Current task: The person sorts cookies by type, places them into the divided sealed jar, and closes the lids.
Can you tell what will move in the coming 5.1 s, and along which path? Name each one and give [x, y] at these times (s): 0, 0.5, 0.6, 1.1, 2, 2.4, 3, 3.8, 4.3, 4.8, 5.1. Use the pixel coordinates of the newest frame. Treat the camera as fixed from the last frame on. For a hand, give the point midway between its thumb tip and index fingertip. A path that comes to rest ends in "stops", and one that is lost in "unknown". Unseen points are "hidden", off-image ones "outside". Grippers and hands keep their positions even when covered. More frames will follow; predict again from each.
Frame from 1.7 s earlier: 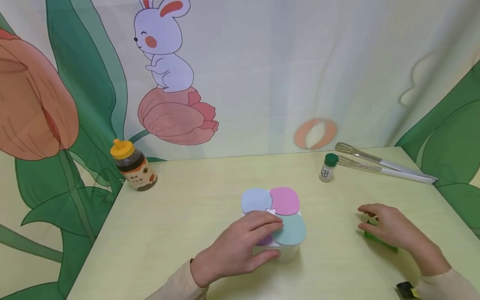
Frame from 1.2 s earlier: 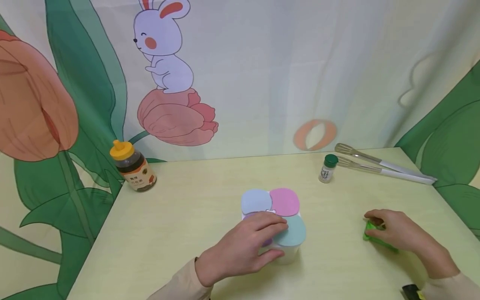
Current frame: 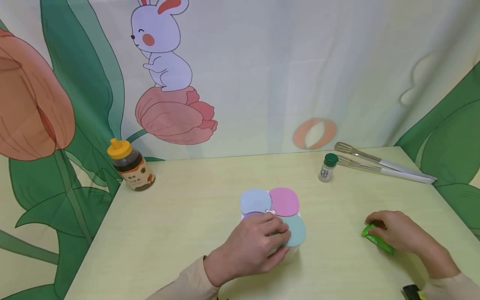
green wrapped cookie packet: [377, 238] [363, 227] [360, 225] [352, 223] [332, 218] [328, 219] [320, 220] [307, 221] [298, 222] [293, 223] [291, 223]
mint green jar lid: [289, 230] [290, 229] [290, 229] [291, 228] [290, 223] [289, 222] [287, 217] [282, 215] stops
left hand: [285, 234] [284, 231] [284, 232] [284, 232] [282, 226] [282, 224] [278, 219] [275, 216] stops
right hand: [356, 221] [345, 210] [342, 209] [338, 205] [325, 203] [325, 204] [317, 205] [307, 207] [299, 208] [295, 208] [293, 209]

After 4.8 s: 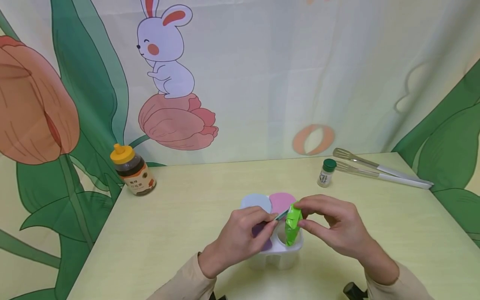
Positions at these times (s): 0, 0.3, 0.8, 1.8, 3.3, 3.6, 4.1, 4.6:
mint green jar lid: [281, 216] [280, 215] [279, 213] [280, 213] [281, 214] [282, 214] [283, 219] [287, 225]
left hand: [274, 217] [274, 217] [272, 216] [272, 216] [273, 217] [273, 218] [276, 220] [278, 228]
right hand: [294, 211] [292, 212] [290, 213] [287, 222] [288, 232] [291, 229] [295, 227] [297, 228]

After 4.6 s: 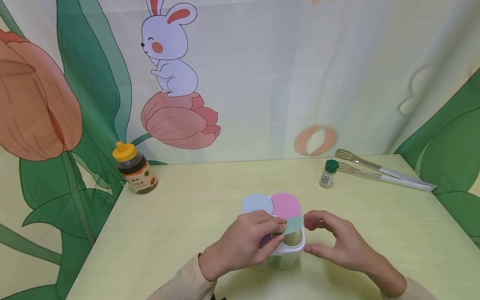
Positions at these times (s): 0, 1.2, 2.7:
right hand: [299, 228] [288, 236] unknown

